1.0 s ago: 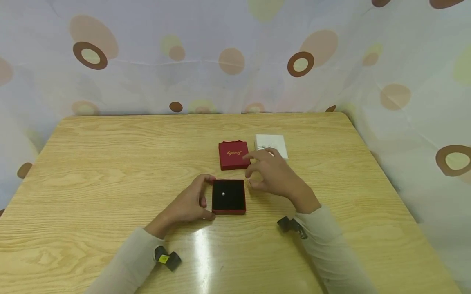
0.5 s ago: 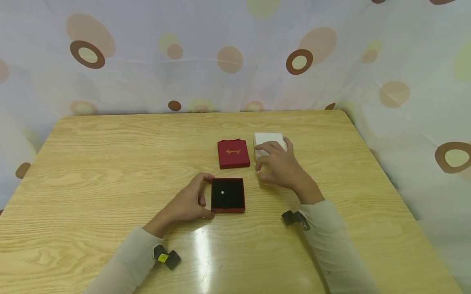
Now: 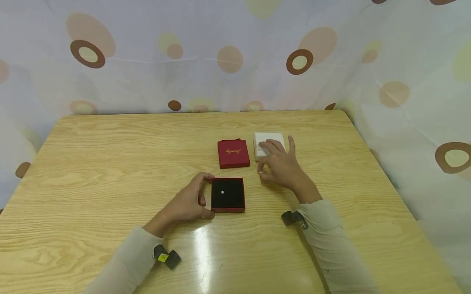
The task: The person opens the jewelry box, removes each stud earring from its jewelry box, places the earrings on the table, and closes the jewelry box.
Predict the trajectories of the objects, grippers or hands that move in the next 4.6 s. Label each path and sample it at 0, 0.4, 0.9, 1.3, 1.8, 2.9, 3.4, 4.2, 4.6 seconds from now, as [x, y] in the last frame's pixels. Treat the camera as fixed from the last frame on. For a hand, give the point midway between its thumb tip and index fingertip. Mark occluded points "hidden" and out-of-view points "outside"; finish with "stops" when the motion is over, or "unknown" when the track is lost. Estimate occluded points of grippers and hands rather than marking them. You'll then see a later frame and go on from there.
small stud earring: [222, 192] [222, 192] [222, 192] [222, 192] [222, 192] [222, 190] [253, 165] [258, 170] [258, 170]
right hand: [266, 172] [268, 172] [263, 170] [235, 184] [229, 190] [230, 187] [259, 166] [265, 169] [264, 168]

